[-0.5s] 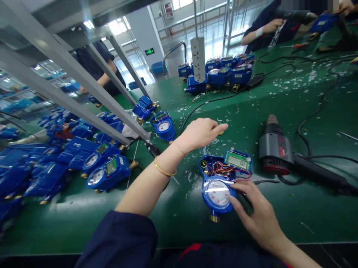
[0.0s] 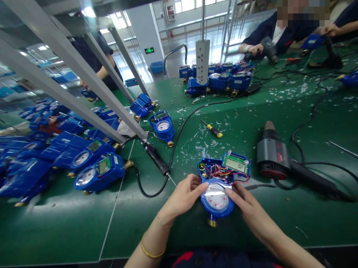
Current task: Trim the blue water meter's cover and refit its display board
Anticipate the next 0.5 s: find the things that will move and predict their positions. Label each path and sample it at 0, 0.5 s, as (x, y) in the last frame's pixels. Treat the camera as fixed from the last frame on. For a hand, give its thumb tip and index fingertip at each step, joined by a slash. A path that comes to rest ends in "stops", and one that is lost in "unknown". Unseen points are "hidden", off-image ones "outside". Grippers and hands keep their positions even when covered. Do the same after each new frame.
right hand: (227, 188)/(222, 180) (240, 167)/(240, 166)

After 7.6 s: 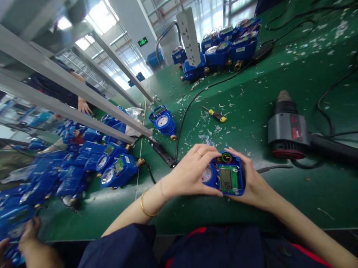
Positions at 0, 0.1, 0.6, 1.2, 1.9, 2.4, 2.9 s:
blue water meter with white dial: (219, 176) (219, 176) (219, 169) (218, 168) (220, 174) (212, 168) (212, 164)
blue cover with green display board: (229, 179) (229, 179) (224, 171) (222, 169) (225, 176) (223, 165) (222, 159)
left hand: (224, 195)/(224, 156) (228, 201)/(226, 160) (233, 192)/(225, 157) (229, 186)/(222, 157) (232, 194)/(224, 160) (218, 188)/(207, 152) (219, 179)/(203, 149)
right hand: (223, 188)/(233, 152) (222, 186)/(232, 151) (221, 184)/(227, 148) (221, 187)/(226, 149) (223, 192)/(228, 152) (226, 182)/(225, 149) (230, 173)/(229, 162)

